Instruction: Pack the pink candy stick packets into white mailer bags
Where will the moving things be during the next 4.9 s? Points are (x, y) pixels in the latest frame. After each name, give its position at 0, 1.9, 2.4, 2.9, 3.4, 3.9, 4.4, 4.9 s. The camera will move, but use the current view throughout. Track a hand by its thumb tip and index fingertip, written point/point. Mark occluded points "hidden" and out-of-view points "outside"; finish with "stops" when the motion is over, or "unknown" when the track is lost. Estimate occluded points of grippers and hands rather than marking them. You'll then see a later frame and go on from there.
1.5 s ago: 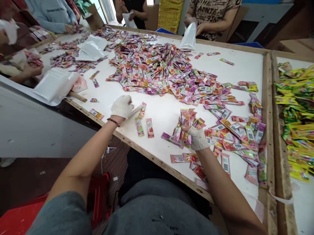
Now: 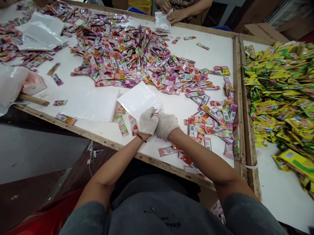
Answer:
bunch of pink candy packets: (158, 114) hidden (175, 34) hidden hidden hidden hidden hidden
white mailer bag: (139, 101) hidden (166, 58) (164, 87) (156, 122) (157, 121) (159, 118) (158, 113)

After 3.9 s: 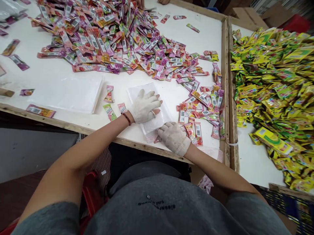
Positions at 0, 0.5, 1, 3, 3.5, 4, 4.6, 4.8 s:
white mailer bag: (148, 109) (150, 106) (149, 101) hidden hidden hidden hidden hidden
green candy packet: (110, 112) (110, 112) (110, 112) (110, 112) (116, 118) (133, 111) hidden hidden
pink candy packet: (123, 109) (123, 109) (123, 109) (123, 109) (123, 109) (139, 115) hidden hidden
purple candy packet: (158, 125) (158, 125) (158, 125) (158, 125) (158, 117) hidden hidden hidden
small bunch of candy packets: hidden hidden hidden hidden hidden hidden (174, 113) (181, 121)
left hand: (158, 110)/(162, 105) (157, 118)/(163, 113) (156, 120)/(158, 113) unknown
right hand: (159, 135)/(160, 134) (157, 130)/(155, 130) (151, 132)/(150, 128) (170, 114)/(169, 105) (159, 118)/(159, 116) unknown

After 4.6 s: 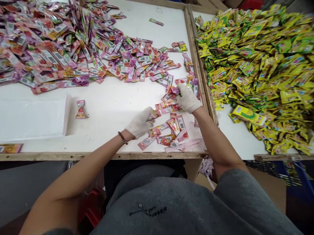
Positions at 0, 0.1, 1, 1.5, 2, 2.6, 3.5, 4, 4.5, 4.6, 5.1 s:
bunch of pink candy packets: (175, 91) (171, 93) (189, 88) (190, 89) (193, 96) (197, 91) (183, 102) (176, 93) (180, 87) (177, 86) (177, 84)
small bunch of candy packets: (153, 115) (163, 121) (174, 122) (173, 110) (159, 95) (168, 95) (167, 103) (173, 118) (170, 99) (168, 96) (155, 98)
left hand: (152, 121)/(153, 117) (166, 126)/(163, 120) (171, 125)/(174, 124) (165, 112)/(171, 111) (161, 102)/(158, 101) (164, 99)/(162, 95) (167, 105)/(164, 102) (169, 115)/(170, 115) (162, 101)/(165, 99) (162, 98)/(165, 95) (154, 100)/(150, 98)
right hand: (175, 97)/(173, 92) (172, 101)/(170, 96) (185, 93)/(181, 89) (186, 95)/(182, 92) (191, 103)/(192, 98) (192, 98)/(193, 93) (184, 106)/(183, 106) (178, 98)/(175, 93) (179, 90)/(177, 87) (178, 91)/(174, 88) (176, 90)/(173, 84)

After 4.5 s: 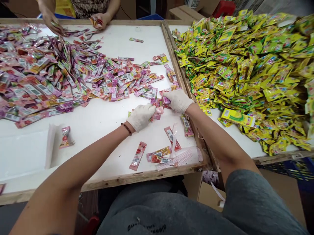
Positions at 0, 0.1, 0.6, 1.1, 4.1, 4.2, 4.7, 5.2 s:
bunch of pink candy packets: (165, 100) (162, 99) (162, 98) (153, 103) (129, 162) (133, 184) (131, 172) (123, 141)
small bunch of candy packets: (156, 114) (155, 110) (143, 114) (147, 101) hidden hidden hidden hidden
white mailer bag: (26, 152) (26, 152) (26, 152) (26, 152) (23, 164) (23, 164) (57, 134) (84, 143)
left hand: (149, 117)/(152, 114) (149, 114)/(152, 110) (142, 117)/(138, 115) (145, 105)/(144, 102) (59, 152)/(54, 153) (56, 152)/(53, 150) (101, 147)/(103, 144) (111, 142)/(112, 147)
right hand: (165, 104)/(163, 100) (164, 105)/(160, 101) (162, 103)/(159, 98) (156, 106)/(151, 102) (133, 169)/(113, 150) (143, 180)/(118, 179) (139, 176)/(116, 163) (127, 149)/(125, 135)

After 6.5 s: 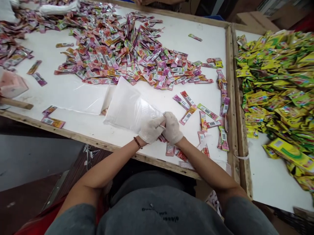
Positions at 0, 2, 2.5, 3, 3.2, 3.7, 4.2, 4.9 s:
white mailer bag: (130, 110) (140, 104) (141, 111) (141, 109) (141, 109) (141, 109) (141, 112) (140, 107)
left hand: (163, 119)/(163, 124) (149, 98)/(153, 91) (149, 104)/(151, 101) (154, 110)/(157, 105) (152, 120)/(155, 116) (150, 125)/(154, 119) (148, 137)/(148, 132) (135, 122)/(130, 122)
right hand: (161, 121)/(160, 118) (167, 114)/(173, 122) unknown

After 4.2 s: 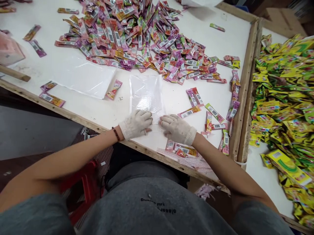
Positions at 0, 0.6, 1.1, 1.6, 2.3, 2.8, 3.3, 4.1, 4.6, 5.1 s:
small bunch of candy packets: hidden hidden hidden (200, 96) (196, 94) (200, 96) (193, 76) (160, 97) (166, 92) (167, 80)
green and pink candy packet: (214, 113) (214, 113) (214, 113) (210, 106) (207, 112) (209, 97) (211, 81) (191, 115) (182, 101) (172, 90)
left hand: (150, 128)/(150, 123) (138, 111)/(133, 111) unknown
right hand: (167, 132)/(160, 127) (163, 112)/(163, 114) (170, 115)/(169, 110) (214, 108)/(213, 104) (203, 116)/(206, 116) unknown

